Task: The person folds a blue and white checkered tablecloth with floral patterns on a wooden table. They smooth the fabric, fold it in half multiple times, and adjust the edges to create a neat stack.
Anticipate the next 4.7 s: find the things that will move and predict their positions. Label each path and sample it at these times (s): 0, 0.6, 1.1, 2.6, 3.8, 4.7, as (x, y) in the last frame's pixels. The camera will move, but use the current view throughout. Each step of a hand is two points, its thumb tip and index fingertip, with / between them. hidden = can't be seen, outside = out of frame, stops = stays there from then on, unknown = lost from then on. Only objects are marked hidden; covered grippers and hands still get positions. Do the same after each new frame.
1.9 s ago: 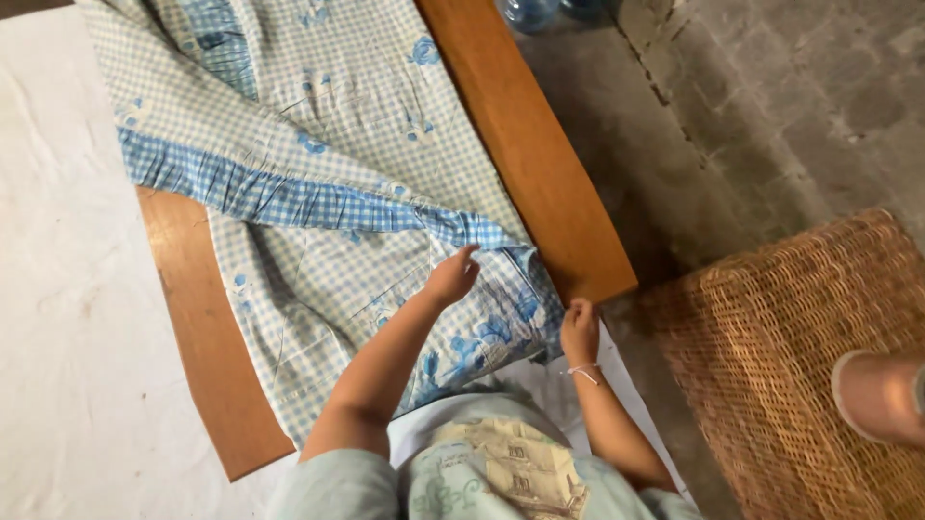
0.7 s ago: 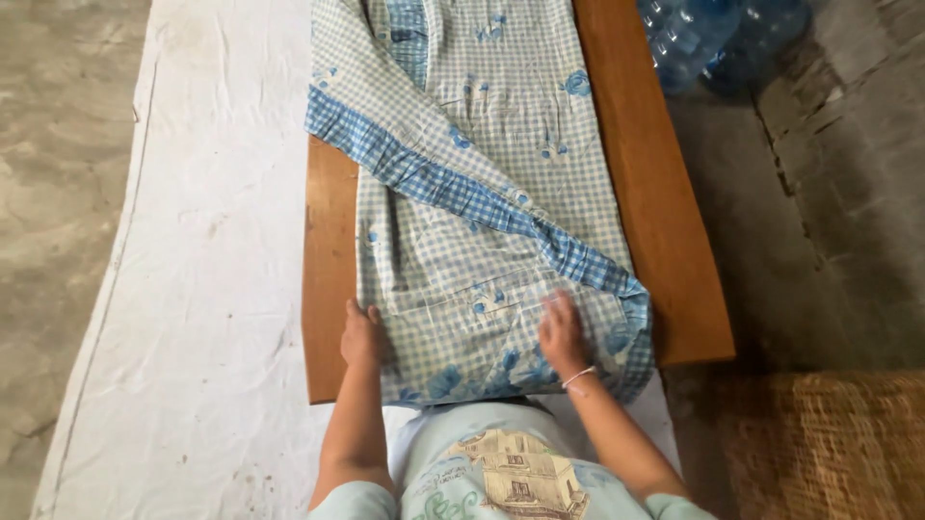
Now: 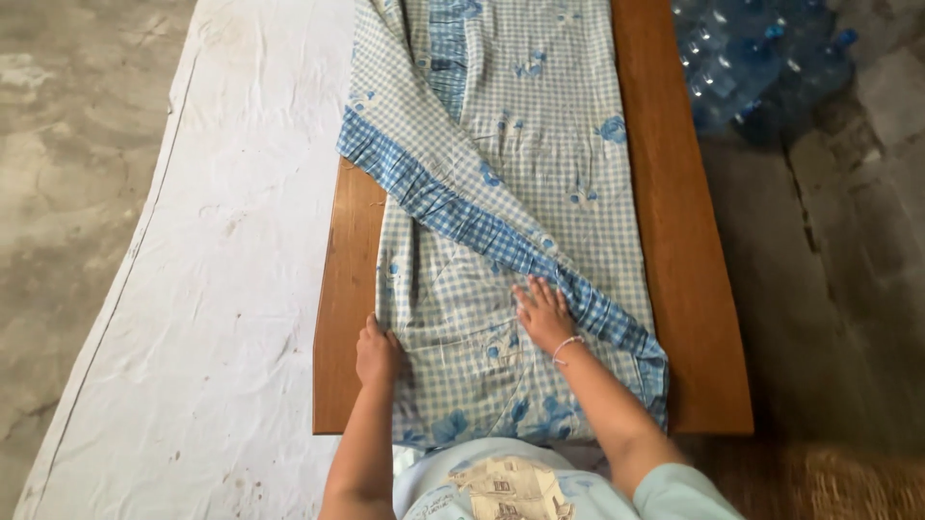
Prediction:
blue and white checkered floral tablecloth: (499, 188) (505, 187) (507, 189) (510, 186) (540, 214) (537, 194)
left hand: (388, 332)/(370, 313) (397, 305)/(378, 303) (390, 310)/(378, 317) (384, 306)/(378, 316) (409, 350)/(396, 360) (422, 383)/(402, 393)
right hand: (516, 310)/(513, 285) (545, 241)/(554, 227) (615, 222)/(618, 212) (657, 234)/(659, 232) (713, 379)/(716, 381) (649, 336)/(656, 316)

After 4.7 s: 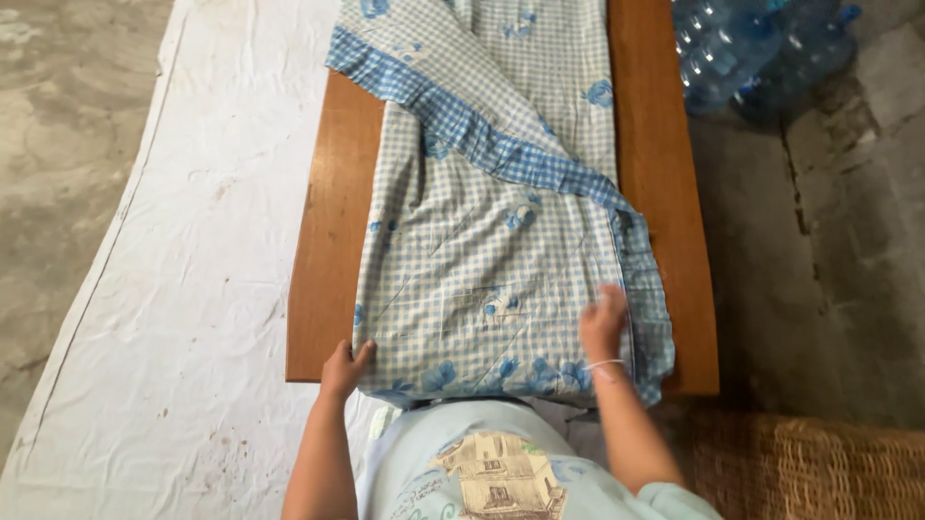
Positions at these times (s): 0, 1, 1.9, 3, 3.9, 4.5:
blue and white checkered floral tablecloth: (494, 166) (479, 168) (448, 144) (424, 103) (427, 70) (452, 67)
left hand: (376, 343)/(359, 353) (354, 384)/(349, 388) (318, 361)/(319, 352) (235, 283)/(248, 276) (224, 168)/(235, 165) (272, 107)/(282, 108)
right hand: (596, 305)/(601, 286) (498, 298)/(502, 275) (363, 315)/(373, 287) (338, 251)/(368, 238) (345, 173)/(378, 175) (361, 119)/(391, 119)

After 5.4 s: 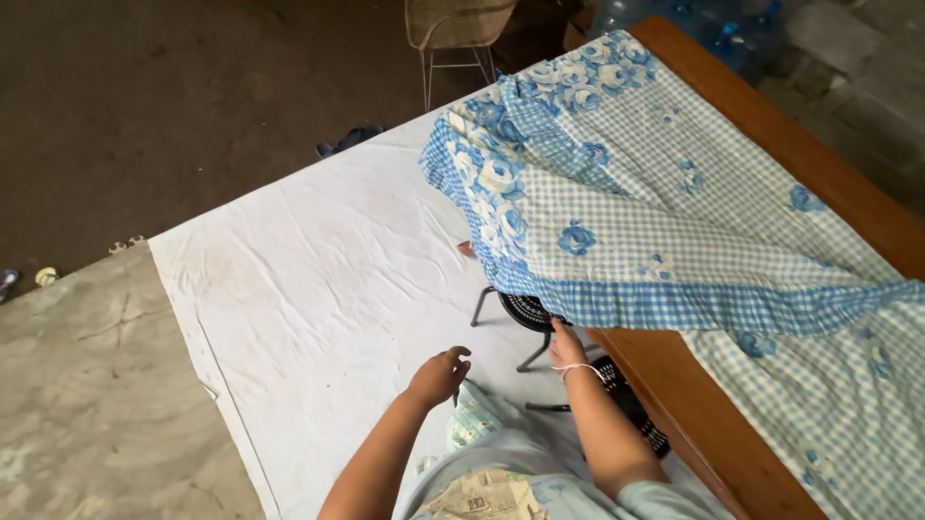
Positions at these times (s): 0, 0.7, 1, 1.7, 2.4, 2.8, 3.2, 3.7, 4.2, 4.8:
blue and white checkered floral tablecloth: (694, 253) (664, 211) (658, 199) (633, 175) (641, 162) (635, 133) (623, 96) (592, 25) (616, 40) (650, 25)
left hand: (469, 364)/(469, 355) (441, 256)/(442, 253) (442, 223)/(445, 221) (401, 167)/(408, 170) (428, 139)/(436, 139) (444, 122)/(457, 117) (453, 128)/(468, 132) (469, 42)/(460, 55) (492, 25)/(510, 35) (524, 23)/(561, 6)
right hand: (553, 314)/(561, 322) (535, 263)/(548, 278) (522, 235)/(548, 270) (496, 220)/(494, 228) (474, 194)/(475, 209) (478, 158)/(481, 170) (467, 83)/(477, 100) (496, 35)/(506, 60) (517, 39)/(512, 62) (553, 14)/(536, 32)

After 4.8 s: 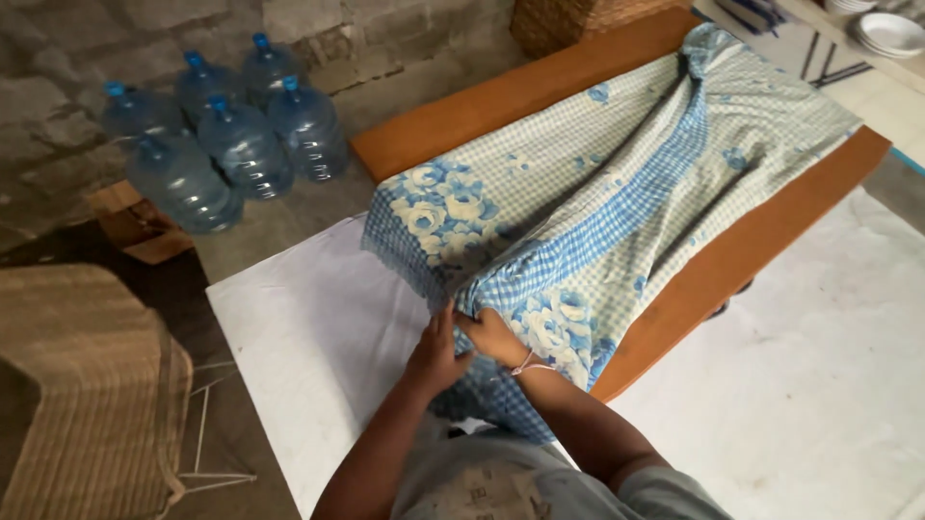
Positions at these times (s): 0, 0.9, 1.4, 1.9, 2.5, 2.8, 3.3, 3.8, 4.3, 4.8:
blue and white checkered floral tablecloth: (607, 202) (592, 204) (592, 191) (606, 192) (599, 179) (601, 185) (607, 175) (604, 194) (610, 202) (613, 204)
left hand: (474, 356)/(455, 300) (412, 261)/(421, 240) (408, 233)/(410, 221) (378, 249)/(387, 243) (393, 233)/(399, 233) (397, 242)/(402, 243) (429, 222)/(415, 222) (424, 209)/(417, 210) (425, 202)/(419, 209) (423, 201)/(418, 206)
right hand: (450, 311)/(470, 338) (456, 262)/(452, 279) (494, 228)/(490, 236) (472, 238)/(482, 243) (458, 197)/(459, 205) (445, 194)/(446, 199) (445, 189)/(446, 191) (573, 368)/(586, 371) (580, 400)/(580, 421) (591, 415)/(586, 422)

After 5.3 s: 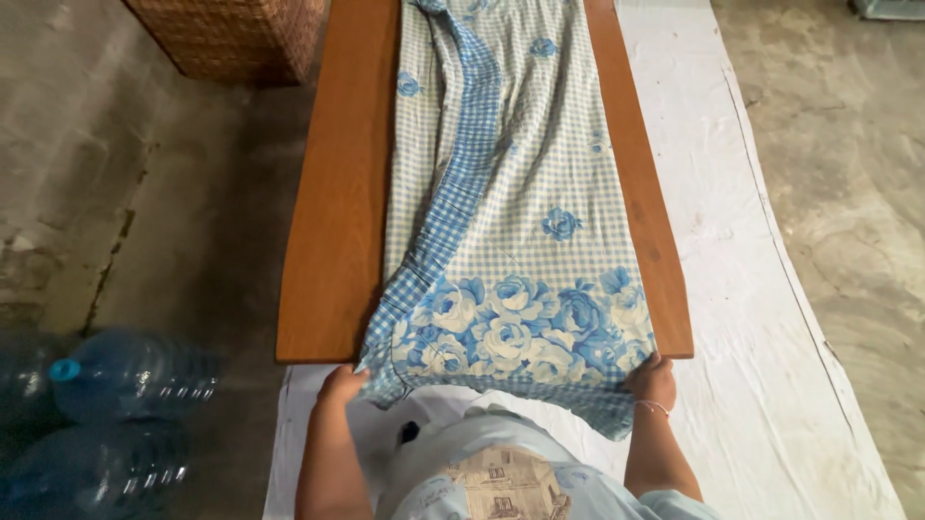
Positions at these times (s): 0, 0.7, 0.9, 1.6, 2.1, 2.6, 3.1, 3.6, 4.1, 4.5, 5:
blue and white checkered floral tablecloth: (503, 181) (506, 188) (504, 186) (504, 142) (510, 127) (509, 127) (503, 128) (502, 124) (504, 137) (516, 121) (526, 116)
left hand: (373, 368)/(362, 371) (369, 347)/(365, 345) (373, 347)/(367, 348) (389, 342)/(384, 344) (403, 286)/(387, 288) (409, 313)/(404, 330) (401, 326)/(400, 333) (349, 328)/(350, 336) (313, 305)/(320, 306) (336, 267)/(342, 270) (370, 257)/(374, 260)
right hand: (656, 351)/(655, 364) (550, 333)/(565, 315) (471, 325)/(476, 301) (448, 210)/(460, 211) (451, 184)/(457, 186) (385, 180)/(387, 185) (398, 206)/(400, 188) (409, 247)/(428, 225) (405, 266)/(426, 257) (402, 216)/(427, 200) (405, 195)/(428, 180)

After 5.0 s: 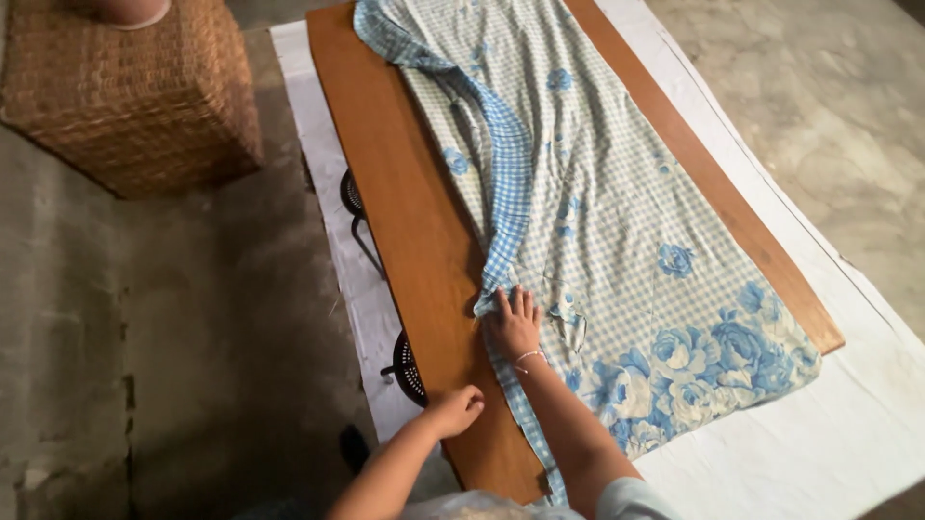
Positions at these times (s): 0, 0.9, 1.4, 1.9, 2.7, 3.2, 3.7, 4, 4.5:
blue and white checkered floral tablecloth: (593, 195) (563, 209) (562, 206) (562, 176) (553, 167) (536, 145) (533, 121) stops
left hand: (482, 402)/(481, 399) (338, 362)/(344, 361) (309, 317)/(317, 315) (362, 233)/(369, 236) (418, 188)/(424, 191) (441, 120)/(451, 114) (438, 87)/(457, 70) (437, 85)/(443, 89) (399, 82)/(402, 89)
right hand: (485, 314)/(499, 287) (462, 310)/(487, 296) (479, 283)/(502, 287) (501, 224)/(523, 219) (501, 223)/(513, 224) (501, 199)/(523, 205) (473, 186)/(494, 190) (453, 190)/(466, 186) (435, 169)/(439, 170)

